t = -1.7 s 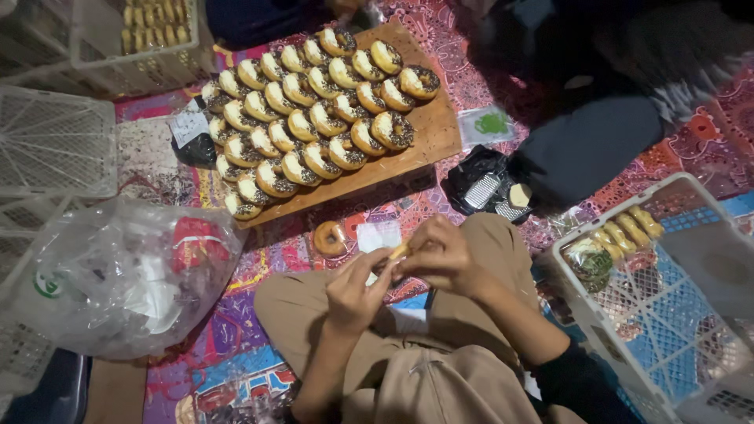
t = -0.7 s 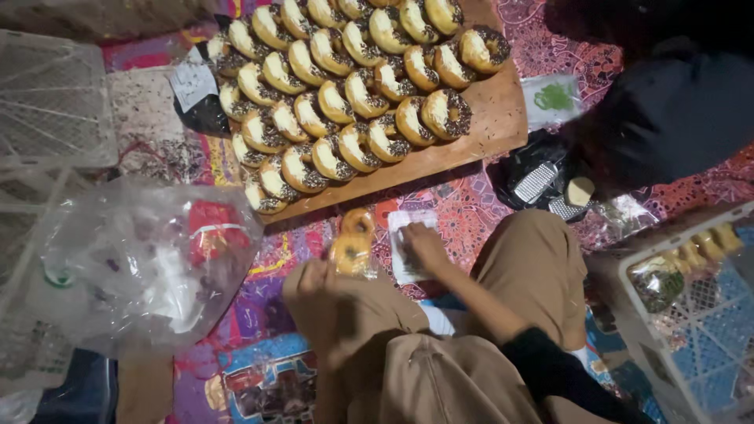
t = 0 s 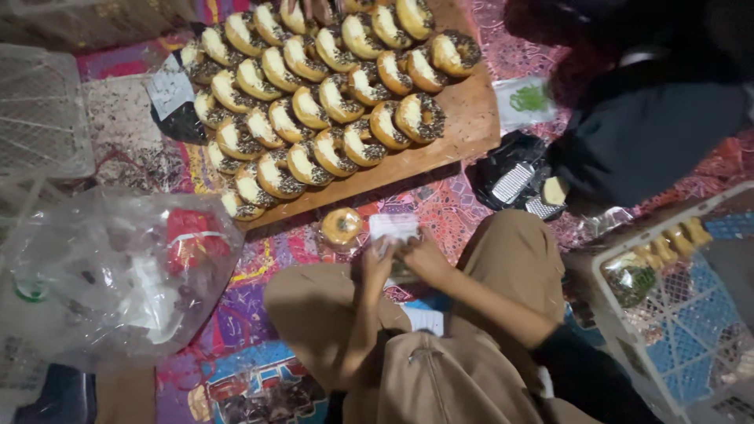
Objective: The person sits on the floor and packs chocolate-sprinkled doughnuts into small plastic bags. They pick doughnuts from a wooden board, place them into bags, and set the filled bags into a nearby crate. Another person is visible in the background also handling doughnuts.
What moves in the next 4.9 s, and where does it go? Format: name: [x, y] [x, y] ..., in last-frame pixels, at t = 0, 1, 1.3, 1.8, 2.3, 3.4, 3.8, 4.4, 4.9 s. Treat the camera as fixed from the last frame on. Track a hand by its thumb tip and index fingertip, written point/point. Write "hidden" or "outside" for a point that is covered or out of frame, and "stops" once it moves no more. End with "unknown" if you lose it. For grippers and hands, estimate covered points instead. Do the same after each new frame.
chocolate-sprinkled doughnut: [418, 118] [460, 134] [460, 165] [451, 257] [435, 272] [449, 260] [437, 260] [432, 276] [444, 288]
small clear plastic bag with green logo: [398, 259] [346, 252] [355, 244] [392, 249] [383, 260] [377, 256] [380, 266] [405, 270] [399, 269]
left hand: [391, 245]/[391, 231] [322, 246]/[338, 234] [336, 241]/[355, 224] [374, 247]/[381, 230] [379, 258]/[390, 227] [373, 264]/[374, 246] [358, 273]/[364, 260] [386, 278]/[396, 257] [375, 270]/[383, 254]
right hand: [407, 260]/[403, 253] [443, 163]/[502, 123] [454, 183]/[513, 138] [454, 291]/[499, 232] [451, 303]/[476, 243] [459, 304]/[507, 236] [449, 297]/[476, 236] [445, 312]/[434, 281] [458, 325]/[449, 280]

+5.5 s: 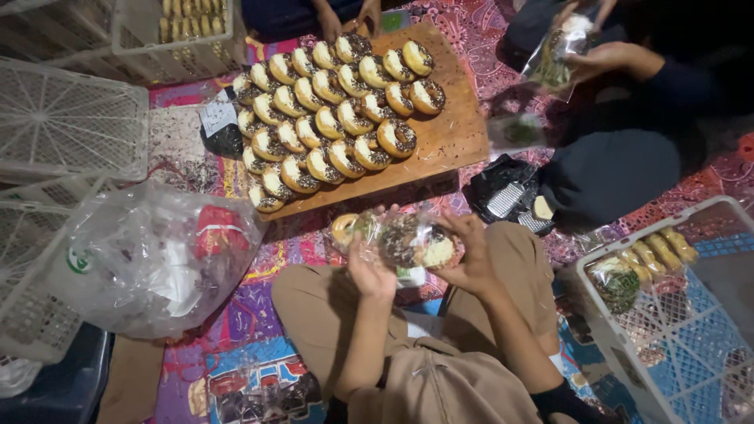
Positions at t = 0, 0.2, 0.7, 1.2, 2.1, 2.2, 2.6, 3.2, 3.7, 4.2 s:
chocolate-sprinkled doughnut: [418, 244] [401, 245] [387, 243] [377, 235] [421, 242] [419, 241] [370, 259] [340, 282] [308, 265] [344, 227]
small clear plastic bag with green logo: [377, 233] [356, 227] [352, 233] [364, 235] [415, 248] [413, 248] [369, 266] [340, 296] [309, 268] [344, 230]
left hand: [356, 233]/[368, 212] [366, 239]/[350, 196] [366, 253]/[370, 207] [367, 239]/[375, 209] [416, 267]/[409, 260] [408, 264]/[403, 258] [359, 289]/[359, 279] [330, 282]/[331, 277] [290, 285]/[284, 284] [318, 245]/[313, 240]
right hand: [424, 266]/[445, 213] [402, 265]/[428, 206] [392, 261]/[432, 203] [401, 254]/[415, 196] [426, 270]/[421, 257] [419, 270]/[420, 259] [405, 267]/[398, 254] [443, 248]/[431, 226] [340, 267]/[341, 255] [386, 249]/[388, 240]

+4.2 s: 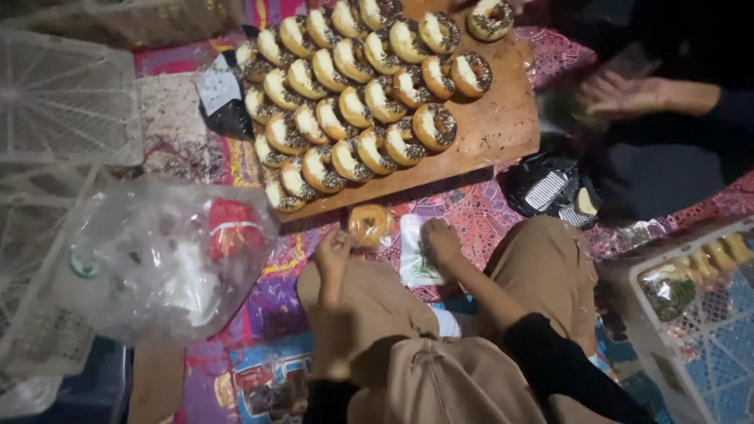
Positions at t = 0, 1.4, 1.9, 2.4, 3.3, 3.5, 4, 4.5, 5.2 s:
chocolate-sprinkled doughnut: [435, 126] [471, 129] [483, 199] [469, 255] [461, 244] [485, 292] [489, 281] [378, 270] [377, 214]
small clear plastic bag with green logo: [421, 252] [356, 221] [388, 210] [423, 232] [445, 234] [469, 279] [466, 271] [374, 268] [377, 214]
left hand: [348, 240]/[342, 234] [337, 212]/[351, 194] [364, 207]/[382, 189] [399, 230]/[415, 204] [451, 254]/[444, 222] [479, 270]/[472, 255] [493, 317]/[500, 311] [354, 268]/[346, 269] [373, 209]/[363, 203]
right hand: [421, 244]/[424, 234] [466, 147]/[499, 108] [476, 222]/[534, 158] [478, 287]/[529, 217] [499, 263]/[524, 231] [500, 293]/[485, 250] [508, 298]/[506, 297] [399, 255]/[397, 253] [379, 215]/[406, 214]

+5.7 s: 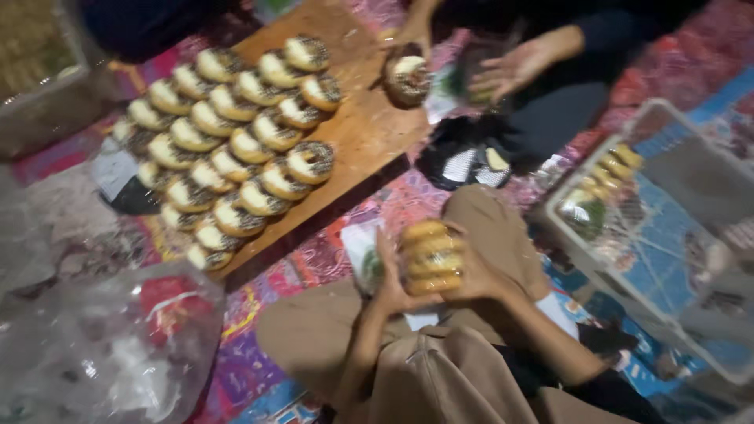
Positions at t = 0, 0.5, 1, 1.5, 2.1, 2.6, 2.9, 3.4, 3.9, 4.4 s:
bagged doughnut: [435, 283] [512, 307] [676, 247] [617, 240] [621, 265] stops
bagged doughnut: [432, 265] [516, 290] [688, 234] [627, 234] [631, 256] stops
chocolate-sprinkled doughnut: [429, 247] [521, 273] [708, 223] [634, 227] [638, 247] stops
chocolate-sprinkled doughnut: [425, 232] [521, 256] [726, 212] [641, 221] hidden hidden hidden hidden hidden hidden
chocolate-sprinkled doughnut: [310, 161] [310, 161] [310, 161] [310, 161] [310, 161] [310, 161] [310, 161] [310, 161] [310, 161] [355, 146]
small clear plastic bag with green logo: [429, 247] [522, 273] [707, 223] [633, 226] hidden hidden hidden hidden hidden hidden
small clear plastic bag with green logo: [425, 232] [521, 256] [726, 212] [641, 221] hidden hidden hidden hidden hidden hidden
small clear plastic bag with green logo: hidden [434, 255] [434, 255] [434, 255] [381, 254] [383, 262] [384, 265] [393, 257] [369, 261] [284, 275]
left hand: [439, 298]/[379, 233] [515, 333]/[504, 256] [583, 249]/[578, 178] [348, 304]/[341, 285] [380, 245]/[345, 234] [377, 251]/[346, 234] [370, 253]/[362, 253] [359, 239]/[332, 239] [360, 249]/[338, 238] [264, 289]/[276, 271]
right hand: [435, 295]/[421, 259] [512, 320]/[525, 259] [666, 249]/[702, 217] [627, 235]/[648, 215] [386, 257]/[376, 246] [378, 252]/[376, 249] [379, 242]/[380, 240] [383, 238]/[385, 237] [375, 274]/[359, 231] [352, 169]/[366, 123]

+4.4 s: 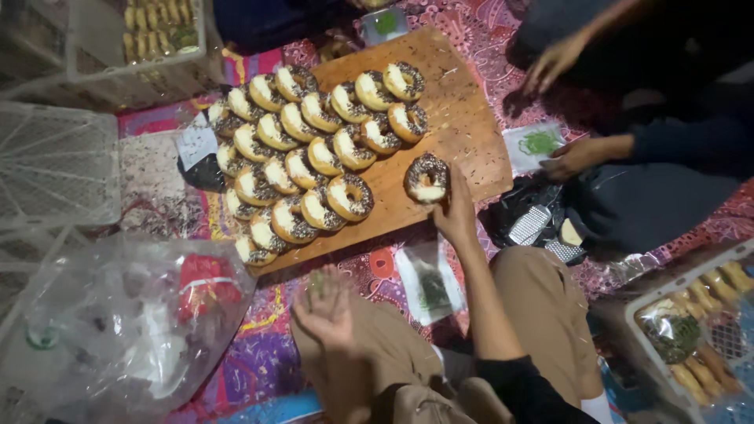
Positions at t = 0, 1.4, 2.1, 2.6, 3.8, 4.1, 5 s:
chocolate-sprinkled doughnut: [428, 179] [441, 318] [455, 374] [390, 383] [379, 256] stops
chocolate-sprinkled doughnut: [350, 197] [350, 197] [350, 197] [350, 197] [350, 197] [350, 197] [400, 199]
small clear plastic bag with green logo: [322, 286] [438, 318] [451, 376] [389, 381] [379, 255] stops
small clear plastic bag with green logo: hidden hidden hidden [441, 307] [425, 288] [433, 297] [333, 301]
left hand: [299, 294]/[315, 279] [418, 325]/[409, 296] [451, 399]/[442, 389] [364, 326]/[364, 319] [417, 263]/[402, 252] [447, 300]/[442, 273] [305, 305]/[322, 288]
right hand: [419, 201]/[446, 159] [456, 338]/[469, 304] [454, 396]/[454, 381] [431, 318]/[433, 311] [435, 289]/[437, 289] [432, 290]/[442, 252] [385, 222]/[426, 175]

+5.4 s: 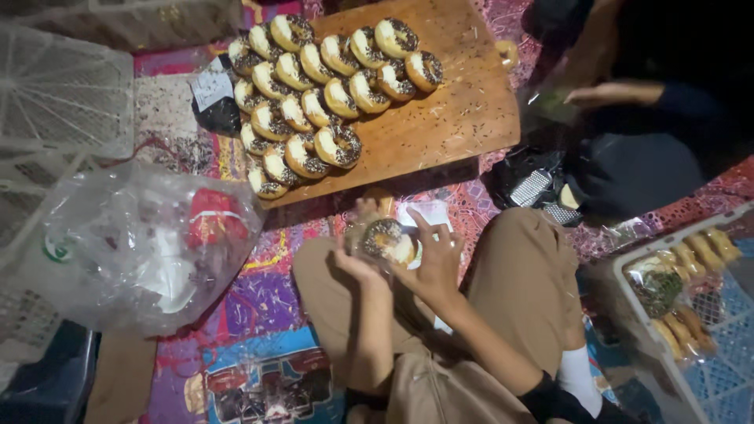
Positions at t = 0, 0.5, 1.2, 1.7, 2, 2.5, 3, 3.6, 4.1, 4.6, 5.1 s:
chocolate-sprinkled doughnut: [388, 243] [377, 235] [439, 281] [388, 289] [360, 259] [377, 204] [377, 204] [377, 204] [377, 204] [377, 204] hidden
chocolate-sprinkled doughnut: [337, 146] [337, 146] [337, 146] [337, 146] [337, 146] [337, 146] [337, 146] [347, 154] [407, 141] [395, 234] [364, 230]
small clear plastic bag with green logo: [369, 240] [372, 236] [447, 290] [393, 301] [361, 263] [381, 207] [381, 207] [381, 207] [381, 207] hidden hidden
small clear plastic bag with green logo: hidden hidden [431, 239] [431, 239] [431, 239] [431, 239] [427, 240] [307, 224] [336, 242] [379, 227] [369, 238]
left hand: [343, 235]/[355, 209] [387, 245]/[382, 214] [444, 287]/[438, 284] [383, 269]/[386, 268] [338, 242]/[335, 248] [361, 218]/[356, 221] [429, 237]/[436, 234] [293, 229]/[305, 214] [311, 247]/[325, 237] [353, 228]/[374, 202] [390, 246]/[389, 209]
right hand: [386, 265]/[412, 211] [417, 258]/[431, 215] [455, 288]/[450, 277] [464, 273]/[447, 236] [375, 241]/[374, 239] [425, 228]/[432, 210] [443, 249]/[438, 248] [334, 166]/[365, 137] [392, 161]/[438, 115] [387, 255]/[421, 200] [417, 261]/[413, 227]

